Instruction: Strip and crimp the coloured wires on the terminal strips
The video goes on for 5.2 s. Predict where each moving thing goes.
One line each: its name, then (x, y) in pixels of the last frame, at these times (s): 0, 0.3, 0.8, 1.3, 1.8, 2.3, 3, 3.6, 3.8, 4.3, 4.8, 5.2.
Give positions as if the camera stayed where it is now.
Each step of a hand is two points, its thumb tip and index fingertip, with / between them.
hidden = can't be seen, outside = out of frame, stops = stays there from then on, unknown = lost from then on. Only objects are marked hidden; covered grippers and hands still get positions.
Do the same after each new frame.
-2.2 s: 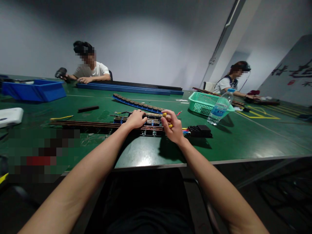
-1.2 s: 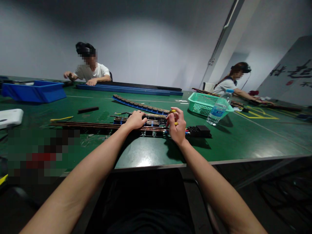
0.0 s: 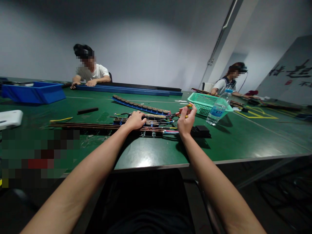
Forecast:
yellow-handled pliers: (186, 110) (184, 111) (179, 111) (171, 116) (188, 115) (182, 143) (165, 141) (175, 143) (176, 144) (170, 152) (188, 107) (179, 114)
right hand: (185, 106)/(188, 102) (183, 106)/(186, 103) (176, 107)/(178, 104) (166, 114)/(166, 115) (192, 111)/(191, 109) (186, 147)/(186, 136) (164, 155)/(151, 144) (174, 132)/(175, 139) (185, 130)/(181, 140) (157, 153)/(163, 141) (186, 104)/(182, 99) (181, 108)/(175, 103)

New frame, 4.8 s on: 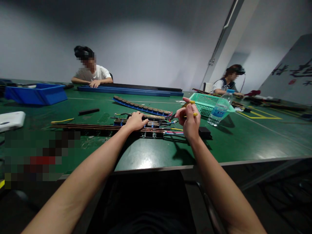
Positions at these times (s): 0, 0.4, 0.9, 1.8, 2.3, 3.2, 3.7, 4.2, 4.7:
yellow-handled pliers: (189, 109) (180, 115) (158, 133) (167, 126) (169, 120) (181, 112) (172, 116) (186, 136) (186, 147)
right hand: (187, 105)/(182, 100) (182, 109)/(175, 105) (153, 134)/(150, 126) (162, 124)/(159, 120) (164, 120)/(163, 113) (177, 108)/(176, 107) (169, 115)/(168, 113) (184, 131)/(188, 121) (187, 151)/(191, 138)

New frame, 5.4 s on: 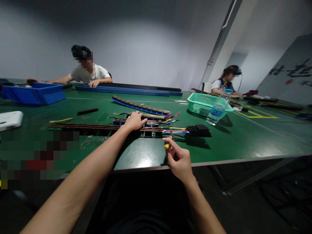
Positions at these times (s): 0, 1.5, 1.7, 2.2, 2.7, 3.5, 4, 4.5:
yellow-handled pliers: (170, 145) (166, 151) (167, 145) (182, 113) (162, 129) (177, 116) (158, 132) (183, 113)
right hand: (166, 150)/(161, 140) (158, 155)/(162, 143) (152, 159)/(165, 130) (180, 109)/(177, 105) (157, 129)/(154, 124) (175, 112)/(174, 107) (153, 132)/(150, 126) (182, 109)/(181, 103)

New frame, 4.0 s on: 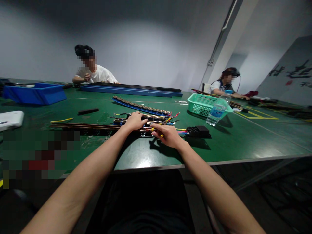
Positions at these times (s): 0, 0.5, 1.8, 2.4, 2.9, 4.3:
yellow-handled pliers: (158, 132) (183, 114) (184, 109) (183, 147) (180, 152) (170, 142)
right hand: (153, 133)/(150, 127) (183, 110)/(181, 104) (185, 104)/(184, 102) (189, 151)/(185, 136) (173, 158)/(179, 146) (160, 138)/(166, 140)

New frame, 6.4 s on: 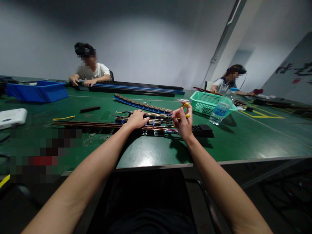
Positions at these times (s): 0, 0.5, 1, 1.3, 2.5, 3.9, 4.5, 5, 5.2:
yellow-handled pliers: (182, 112) (157, 132) (190, 114) (190, 110) (185, 110) (182, 146) (182, 144) (169, 145) (168, 146)
right hand: (180, 108)/(181, 103) (152, 135)/(149, 129) (201, 105)/(194, 106) (194, 106)/(196, 100) (179, 108)/(184, 103) (179, 157)/(186, 142) (172, 140)/(175, 140) (168, 142)/(167, 142) (170, 143)/(167, 143)

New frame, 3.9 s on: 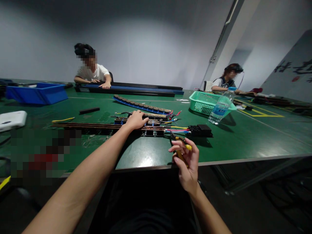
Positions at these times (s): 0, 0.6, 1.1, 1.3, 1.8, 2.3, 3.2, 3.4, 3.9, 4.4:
yellow-handled pliers: (180, 146) (181, 144) (168, 145) (167, 146) (183, 141) (181, 141) (180, 110) (181, 110) (161, 131) (183, 115)
right hand: (177, 157)/(185, 142) (171, 140)/(174, 140) (168, 142)/(166, 142) (169, 143)/(166, 143) (185, 125)/(178, 132) (196, 124)/(184, 133) (174, 110)/(179, 97) (176, 111)/(178, 101) (156, 133)/(151, 126) (191, 107)/(186, 109)

